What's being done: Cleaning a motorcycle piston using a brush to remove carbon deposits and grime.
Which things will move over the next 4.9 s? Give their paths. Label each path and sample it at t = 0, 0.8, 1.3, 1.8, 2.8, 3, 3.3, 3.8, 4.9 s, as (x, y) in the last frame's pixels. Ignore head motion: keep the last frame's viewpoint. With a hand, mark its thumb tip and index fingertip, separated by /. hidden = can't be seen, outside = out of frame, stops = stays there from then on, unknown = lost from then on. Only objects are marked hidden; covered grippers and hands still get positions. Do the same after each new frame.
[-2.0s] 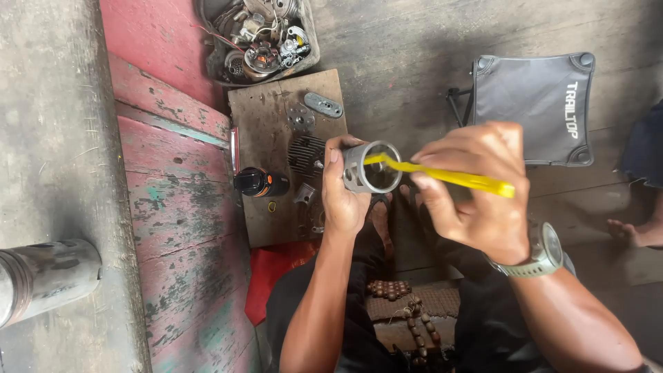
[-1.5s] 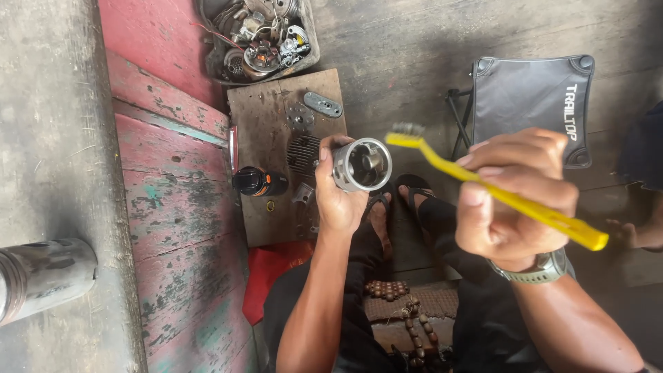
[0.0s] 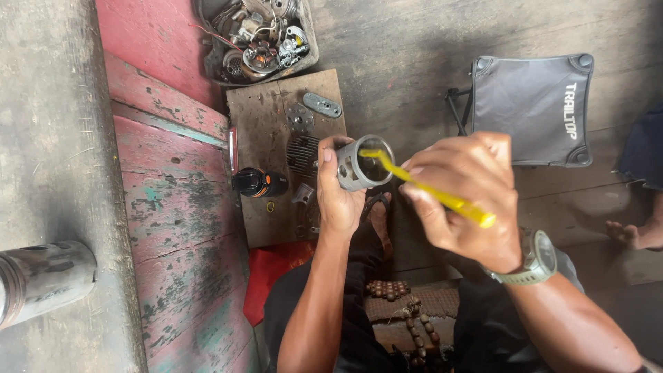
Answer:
silver metal piston: (364, 163) (370, 166) (362, 162) (352, 165) (367, 174) (365, 176) (356, 173) (354, 178) (373, 177)
yellow wire brush: (427, 189) (422, 181) (473, 186) (432, 206) (421, 199) (408, 207) (488, 199) (432, 229) (413, 205)
left hand: (328, 153)/(348, 142) (333, 154)/(354, 143) (325, 152)/(348, 141) (321, 162)/(339, 149) (333, 150)/(363, 151) (337, 158)/(366, 152) (326, 155)/(360, 147) (325, 155)/(361, 152) (346, 147)/(377, 154)
right hand: (401, 186)/(405, 183) (400, 179)/(400, 170) (450, 171)/(465, 170) (408, 201)/(413, 196) (403, 197)/(400, 193) (399, 203)/(391, 199) (470, 186)/(498, 196) (410, 222)/(417, 221) (409, 212)/(397, 203)

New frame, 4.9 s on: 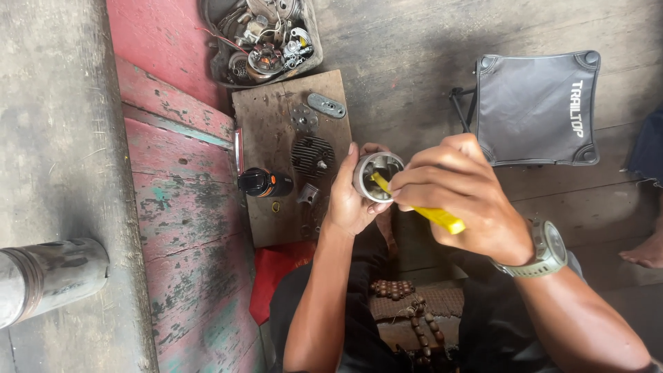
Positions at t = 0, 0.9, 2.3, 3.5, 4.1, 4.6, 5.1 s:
silver metal piston: (377, 176) (370, 174) (364, 179) (346, 183) (339, 192) (346, 190) (348, 188)
yellow wire brush: (416, 203) (411, 194) (408, 206) (419, 207) (476, 229) (405, 236) (399, 220)
left hand: (350, 146)/(381, 152) (339, 148)/(371, 147) (336, 151)/(369, 153) (322, 152)/(351, 154) (344, 185)/(340, 161) (324, 153)/(363, 163) (326, 153)/(361, 158)
right hand: (413, 210)/(401, 201) (405, 204)/(397, 187) (399, 210)/(393, 196) (399, 213)/(400, 197) (450, 223)/(461, 214) (394, 234)/(397, 225) (386, 223)/(384, 207)

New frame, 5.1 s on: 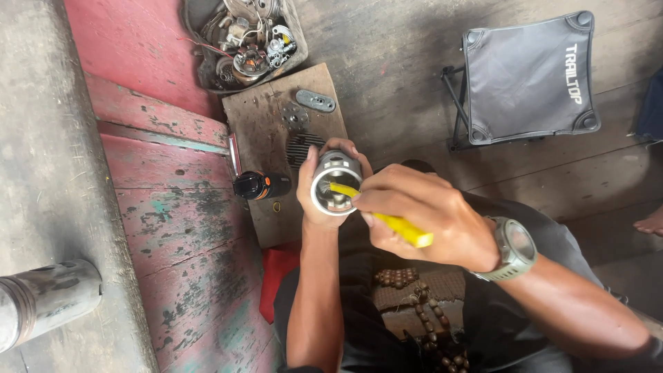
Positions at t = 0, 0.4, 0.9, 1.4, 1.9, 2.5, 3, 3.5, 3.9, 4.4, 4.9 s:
silver metal piston: (337, 183) (329, 184) (332, 185) (342, 175) (334, 171) (329, 175) (319, 175) (330, 175) (334, 174) (333, 175) (320, 173)
yellow wire brush: (379, 212) (423, 218) (395, 224) (370, 223) (363, 223) (364, 224) (383, 220) (369, 220) (369, 222) (372, 220) (393, 201)
left hand: (312, 151)/(346, 153) (300, 152)/(334, 153) (301, 152)/(341, 154) (311, 154)/(340, 140) (299, 157)/(323, 119) (291, 155)/(326, 132) (284, 153)/(314, 130) (297, 154)/(332, 129) (301, 152)/(333, 127) (302, 152)/(335, 128) (285, 148)/(319, 126)
right hand: (368, 216)/(363, 201) (396, 211)/(398, 204) (378, 223)/(375, 213) (363, 220)/(352, 208) (361, 223)/(348, 193) (358, 226)/(344, 198) (369, 221)/(366, 202) (362, 217)/(350, 197) (362, 219)/(350, 199) (363, 214)/(352, 198) (382, 202)/(372, 190)

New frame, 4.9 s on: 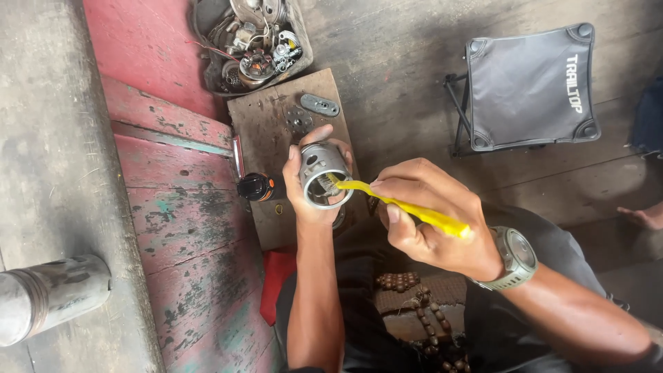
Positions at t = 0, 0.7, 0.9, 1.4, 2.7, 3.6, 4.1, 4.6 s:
silver metal piston: (325, 175) (337, 174) (333, 174) (318, 173) (337, 173) (327, 167) (338, 166) (337, 164)
yellow wire brush: (399, 203) (387, 191) (375, 201) (420, 176) (380, 203) (401, 209) (389, 190) (382, 186)
left hand: (291, 150)/(326, 129) (304, 149)/(338, 128) (301, 149)/(335, 129) (286, 148)/(318, 128) (306, 150)/(336, 125) (300, 139)/(331, 124) (304, 141)/(339, 123) (304, 142)/(337, 124)
right hand: (388, 204)/(378, 192) (376, 196)/(368, 176) (366, 206)/(355, 184) (414, 178)/(406, 162) (372, 204)/(361, 184) (386, 210)/(381, 194) (382, 191)/(369, 184) (377, 189)/(361, 183)

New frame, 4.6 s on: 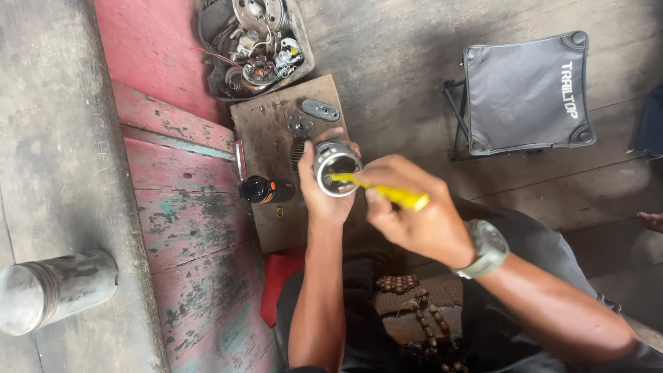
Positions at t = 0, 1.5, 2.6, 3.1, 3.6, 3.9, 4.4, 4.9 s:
silver metal piston: (337, 168) (345, 168) stops
yellow wire brush: (379, 188) (394, 172) (398, 167) (397, 169) (397, 168) (402, 167) (398, 169) (397, 166)
left hand: (305, 146)/(337, 128) (313, 145)/(343, 130) (316, 145)/(346, 132) (316, 146)/(348, 136) (320, 145)/(347, 137) (317, 148)/(345, 139) stops
right hand: (375, 190)/(359, 185) (390, 173)/(372, 168) (395, 168)/(374, 167) stops

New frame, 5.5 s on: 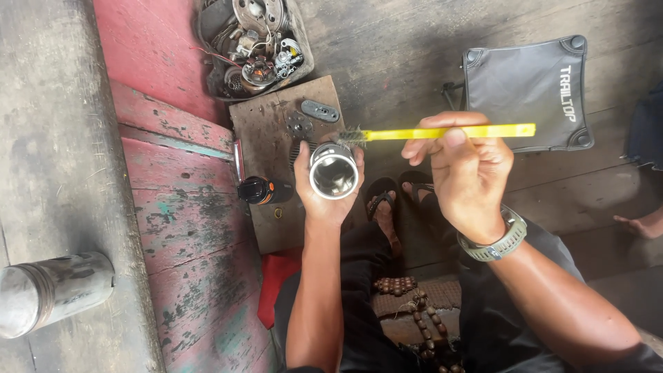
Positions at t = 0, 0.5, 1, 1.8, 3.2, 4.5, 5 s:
silver metal piston: (334, 171) (336, 165) (345, 162) (347, 164) stops
yellow wire brush: (438, 133) (438, 162) (388, 172) (392, 168) (385, 178) stops
left hand: (300, 145)/(334, 136) (308, 148)/(342, 134) (316, 148)/(346, 129) (318, 150)/(342, 131) (312, 155)/(337, 134) stops
right hand: (457, 132)/(428, 126) (428, 158)/(424, 149) (371, 180)/(382, 170) (381, 166)/(386, 176) (377, 174)/(378, 187) (375, 176)/(377, 189) (373, 180)/(374, 190)

